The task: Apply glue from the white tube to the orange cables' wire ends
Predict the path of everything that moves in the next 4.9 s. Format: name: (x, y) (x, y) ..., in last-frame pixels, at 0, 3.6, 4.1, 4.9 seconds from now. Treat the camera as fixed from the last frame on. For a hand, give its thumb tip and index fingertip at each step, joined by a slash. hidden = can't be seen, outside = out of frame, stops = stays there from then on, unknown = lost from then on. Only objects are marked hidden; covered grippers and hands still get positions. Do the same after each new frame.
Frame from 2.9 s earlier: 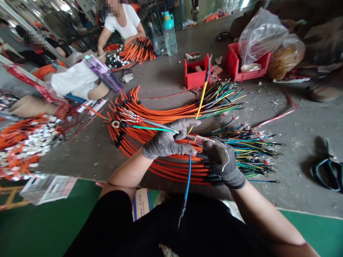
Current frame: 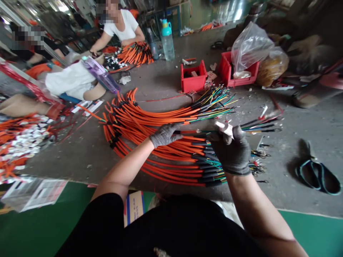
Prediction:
white glue tube: (226, 129) (203, 128) (194, 147) (187, 148)
orange cable with colored wire ends: hidden (173, 130) (173, 131) (150, 143)
left hand: (183, 133)/(183, 126) (184, 135)/(184, 139) (183, 126)/(179, 134) (170, 161)/(168, 135)
right hand: (239, 126)/(227, 139) (199, 122)/(189, 134) (192, 142)/(182, 131) (185, 144)/(182, 157)

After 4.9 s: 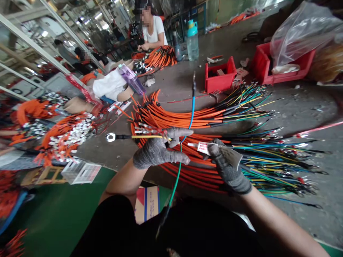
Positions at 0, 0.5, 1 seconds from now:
white glue tube: (211, 150) (202, 147) (202, 147)
left hand: (194, 161)/(192, 135) (193, 165)/(193, 132) (190, 150)/(189, 132)
right hand: (210, 145)/(204, 159) (200, 147)/(193, 149) (195, 147)/(191, 150)

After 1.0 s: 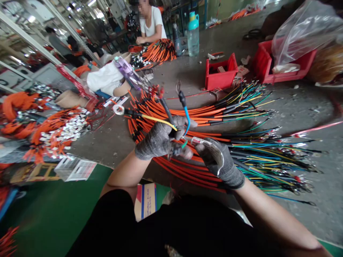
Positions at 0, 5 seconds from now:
white glue tube: (204, 146) (244, 128)
left hand: (194, 149)/(191, 130) (205, 136)/(200, 134)
right hand: (197, 146)/(192, 148) (247, 121)/(232, 129)

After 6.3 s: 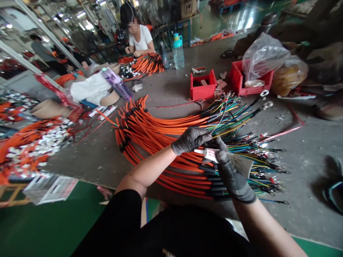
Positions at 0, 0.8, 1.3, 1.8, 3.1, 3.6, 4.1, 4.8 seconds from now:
white glue tube: (219, 157) (209, 171) (202, 155) (199, 158) hidden hidden hidden (238, 164)
orange cable with colored wire ends: (196, 140) (185, 145) (176, 149) (176, 144) (174, 158) (172, 161) (179, 146) (185, 143)
left hand: (212, 136)/(210, 140) (208, 145)/(196, 150) (201, 179)/(200, 145) (194, 170)/(192, 141) (178, 182)/(181, 182) (177, 185)/(183, 190) (187, 149)/(195, 134) (193, 151)/(192, 145)
right hand: (216, 154)/(212, 139) (210, 167)/(205, 160) (200, 153)/(195, 163) (194, 154)/(192, 161) unknown

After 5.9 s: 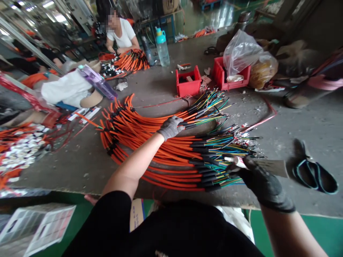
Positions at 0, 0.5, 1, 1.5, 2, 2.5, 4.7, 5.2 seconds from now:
white glue tube: (218, 142) (208, 143) (211, 124) (204, 150) (179, 161) (177, 149) (180, 153) (178, 155)
orange cable with colored wire ends: (173, 126) (168, 126) (176, 133) (176, 129) (161, 135) (150, 147) (155, 155) (154, 153)
left hand: (183, 129)/(182, 124) (175, 126)/(173, 128) (187, 140)/(190, 134) (186, 127)/(181, 134) (170, 128)/(170, 137) (171, 161)/(171, 132) (163, 182)/(167, 184) (160, 180)/(164, 175)

